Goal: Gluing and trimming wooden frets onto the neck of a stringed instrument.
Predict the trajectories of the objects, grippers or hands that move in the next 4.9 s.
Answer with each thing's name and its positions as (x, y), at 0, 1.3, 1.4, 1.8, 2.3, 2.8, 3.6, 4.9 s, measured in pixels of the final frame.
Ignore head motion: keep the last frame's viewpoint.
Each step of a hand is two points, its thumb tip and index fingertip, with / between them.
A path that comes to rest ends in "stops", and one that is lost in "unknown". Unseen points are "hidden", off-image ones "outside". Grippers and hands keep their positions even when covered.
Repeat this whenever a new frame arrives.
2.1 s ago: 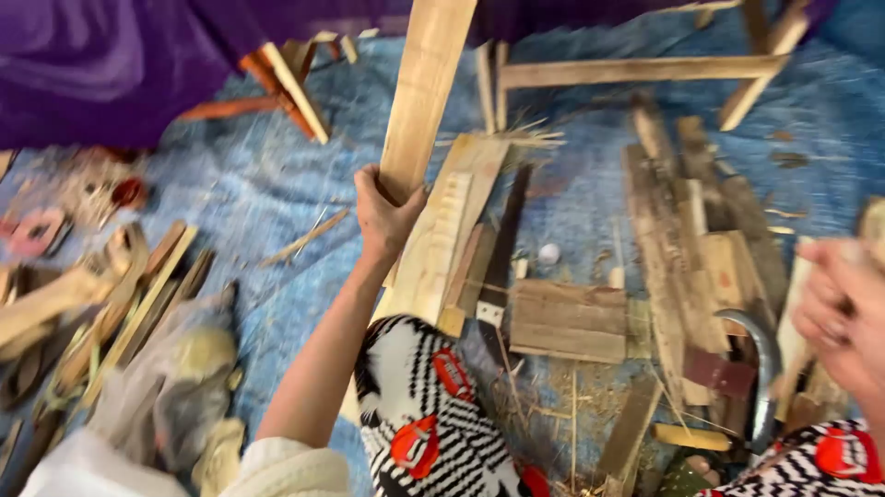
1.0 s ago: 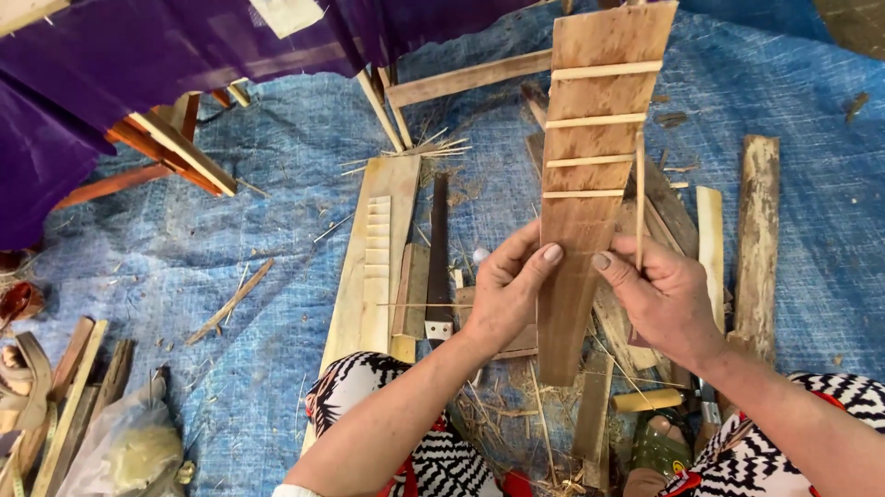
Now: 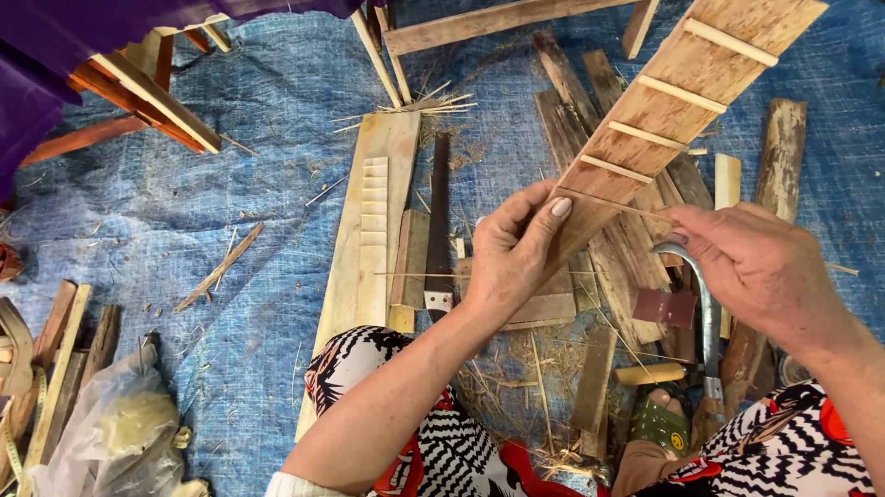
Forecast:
wooden instrument neck with frets: (608, 179) (609, 184) (610, 184) (614, 190) (608, 192) (619, 197) (619, 199) (607, 202)
long thin bamboo strip: (664, 218) (658, 230) (658, 231) (654, 233) (658, 240) (682, 257) (681, 255) (686, 233)
left hand: (564, 210)/(566, 184) (566, 216)/(567, 194) (566, 218)/(568, 195) (569, 221)/(571, 199) (567, 216)/(571, 206) (578, 224)/(578, 209) (577, 229)/(580, 216) (565, 243)/(576, 217)
right hand: (690, 246)/(675, 220) (680, 249)/(668, 224) (679, 246)/(666, 223) (679, 256)/(665, 232) (672, 256)/(658, 237) (642, 260)/(632, 233) (648, 257)/(634, 238) (654, 235)/(643, 217)

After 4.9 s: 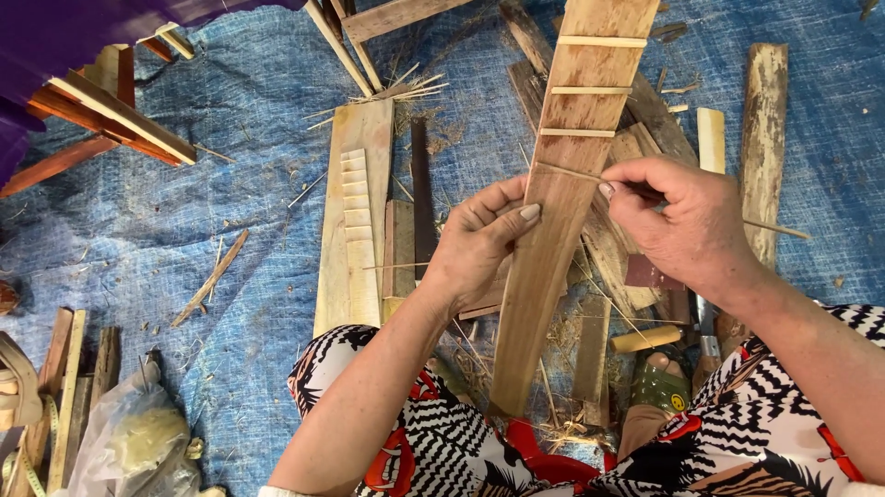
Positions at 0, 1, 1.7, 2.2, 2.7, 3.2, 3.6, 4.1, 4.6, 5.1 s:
wooden instrument neck with frets: (568, 168) (549, 163) (555, 168) (565, 169) (570, 173) (570, 171) (573, 169) (572, 170) (566, 172) (506, 223)
long thin bamboo strip: (650, 192) (653, 204) (653, 213) (667, 213) (670, 215) (669, 215) (669, 214) (668, 213) (665, 214) (665, 222)
left hand: (531, 216)/(541, 187) (526, 223)/(529, 158) (528, 224)/(544, 180) (538, 220)/(546, 187) (536, 220)/(546, 191) (535, 218)/(546, 201) (533, 236)/(547, 191) (525, 232)/(539, 183) (524, 231)/(537, 180) (495, 247)/(501, 227)
right hand: (618, 197)/(606, 180) (611, 213)/(601, 199) (607, 220)/(599, 209) (604, 221)/(594, 213) (603, 225)/(596, 218) (604, 226)/(593, 216) (606, 226)/(593, 216) (606, 221)/(593, 214) (603, 222)/(592, 214) (595, 219)/(582, 220)

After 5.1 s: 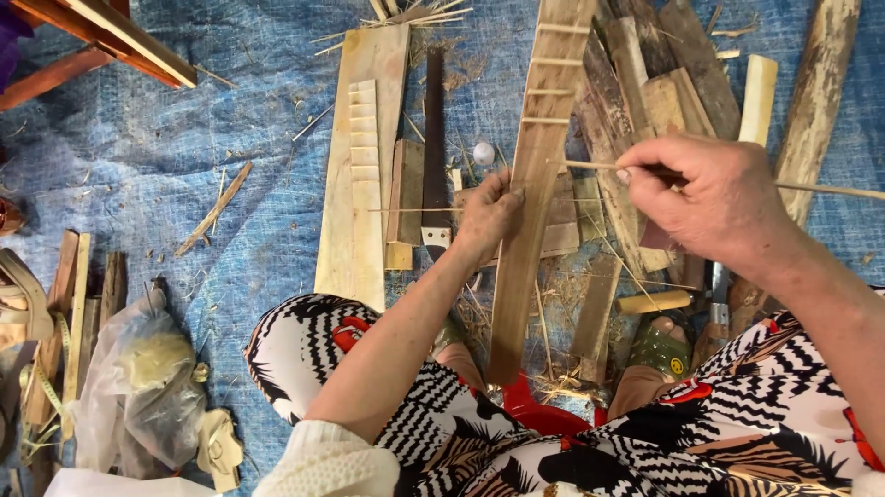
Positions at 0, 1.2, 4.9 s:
wooden instrument neck with frets: (534, 173) (500, 233) (500, 233)
long thin bamboo strip: (719, 179) (781, 193) (790, 1)
curved sickle knife with wooden handle: (720, 282) (720, 282) (779, 341)
left hand: (517, 200)/(525, 178) (488, 178)/(481, 163) (586, 154)/(589, 159)
right hand: (636, 173)/(621, 173) (645, 194)/(631, 192) (789, 359)/(739, 339)

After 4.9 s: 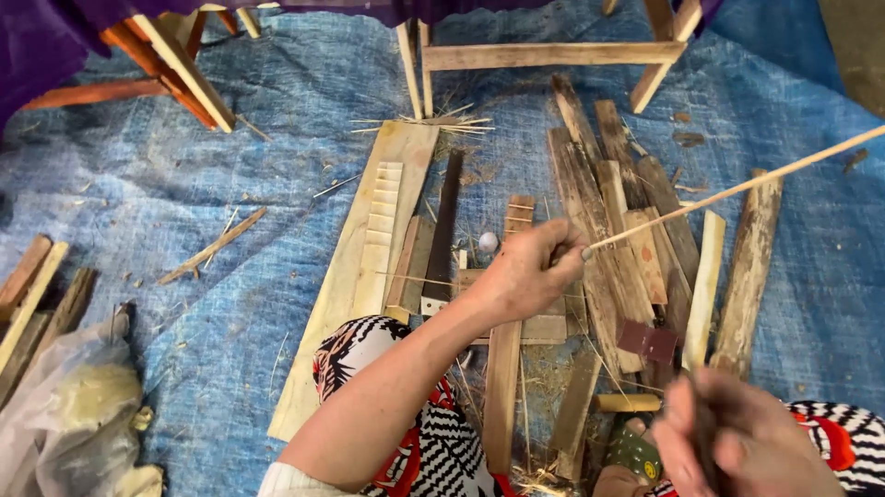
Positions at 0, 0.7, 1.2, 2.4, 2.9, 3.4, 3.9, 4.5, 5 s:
long thin bamboo strip: (719, 196) (768, 289) (752, 288) (745, 289) (740, 299) (743, 311) (742, 308) (743, 316) (746, 330)
curved sickle knife with wooden handle: (702, 435) (676, 359) (668, 357) (661, 354) (662, 350) (661, 354) (660, 354) (658, 355) (653, 356)
left hand: (579, 259)/(580, 263) (623, 310)/(633, 314) (626, 309)/(634, 309) (622, 318)/(629, 301) (622, 321)/(634, 301) (622, 329)/(636, 314) (626, 327)/(633, 319) (628, 338)/(633, 324) (620, 340)/(633, 335)
right hand: (716, 443)/(679, 426) (711, 369)/(653, 294) (696, 359)/(643, 289) (685, 353)/(658, 302) (676, 360)/(651, 294) (678, 361)/(663, 315) (671, 366)/(651, 297) (671, 367)/(657, 319) (671, 367)/(660, 325)

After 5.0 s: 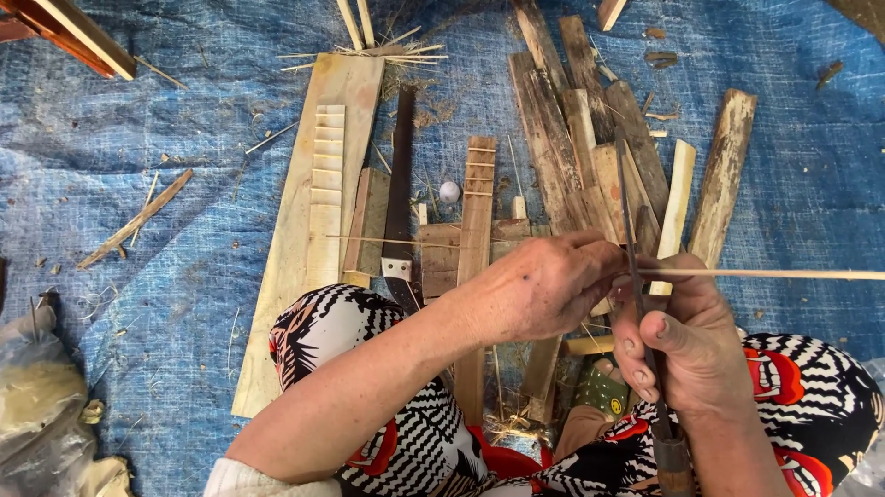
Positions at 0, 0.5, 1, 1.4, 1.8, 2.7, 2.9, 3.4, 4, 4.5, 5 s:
long thin bamboo strip: (744, 272) (744, 278) (746, 282) (633, 215) (590, 138) (666, 218) (750, 233) (756, 245) (703, 143) (746, 144) (794, 102)
curved sickle knife with wooden handle: (642, 311) (638, 310) (643, 310) (667, 321) (576, 341) (560, 357) (560, 357) (560, 357) (560, 357) (532, 352) (691, 359)
left hand: (605, 292)/(619, 286) (604, 293)/(618, 284) (605, 304)/(629, 291) (528, 236)/(526, 237) (500, 192)/(508, 185) (538, 220)/(548, 219) (558, 225)/(578, 206) (587, 228)/(608, 202) (568, 194)/(577, 185) (580, 188)/(596, 171) (614, 191)/(623, 166)
right hand: (662, 321)/(649, 273) (651, 322)/(641, 264) (662, 319)/(652, 276) (688, 316)/(618, 250) (571, 347)/(574, 347) (566, 300)/(571, 286) (617, 239)/(616, 210) (627, 231)/(629, 215) (606, 252)/(611, 239) (535, 373)/(539, 340) (698, 385)/(663, 373)

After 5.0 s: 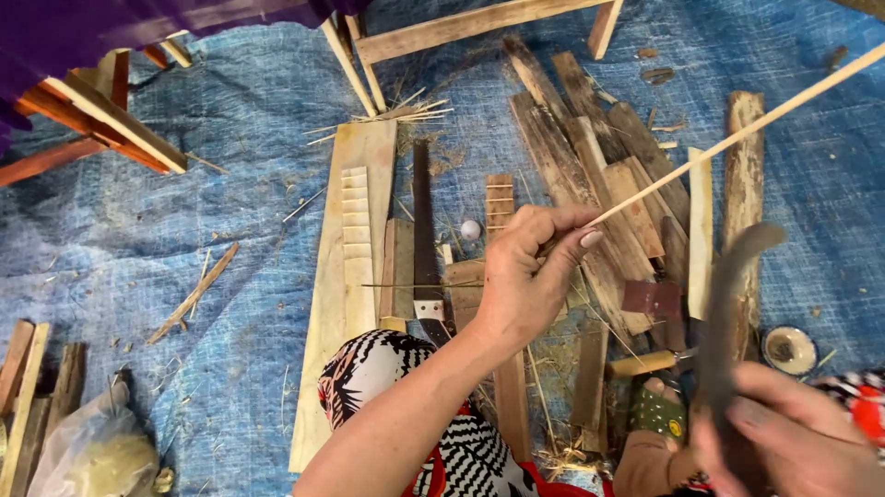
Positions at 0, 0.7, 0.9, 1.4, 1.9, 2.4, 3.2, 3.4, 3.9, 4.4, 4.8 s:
long thin bamboo strip: (726, 142) (757, 264) (751, 264) (739, 261) (736, 264) (743, 256) (731, 262) (734, 264) (727, 262) (721, 262) (715, 262)
curved sickle knife with wooden handle: (718, 380) (697, 357) (692, 354) (690, 352) (688, 349) (684, 344) (677, 335) (678, 334) (689, 335) (678, 337) (676, 337)
left hand: (592, 239)/(594, 216) (621, 298)/(626, 279) (625, 300)/(632, 281) (630, 301)/(633, 280) (632, 300)/(635, 285) (630, 300)/(633, 283) (629, 299)/(632, 289) (629, 302)/(632, 291) (622, 303)/(626, 290) stops
right hand: (728, 407)/(692, 398) (715, 344)/(650, 274) (710, 346)/(656, 275) (704, 341)/(659, 267) (706, 343)/(668, 273) (700, 332)/(677, 283) (694, 329)/(670, 281) (694, 322)/(674, 290) (703, 329)/(647, 275) (696, 331)/(651, 276) (694, 331)/(653, 274)

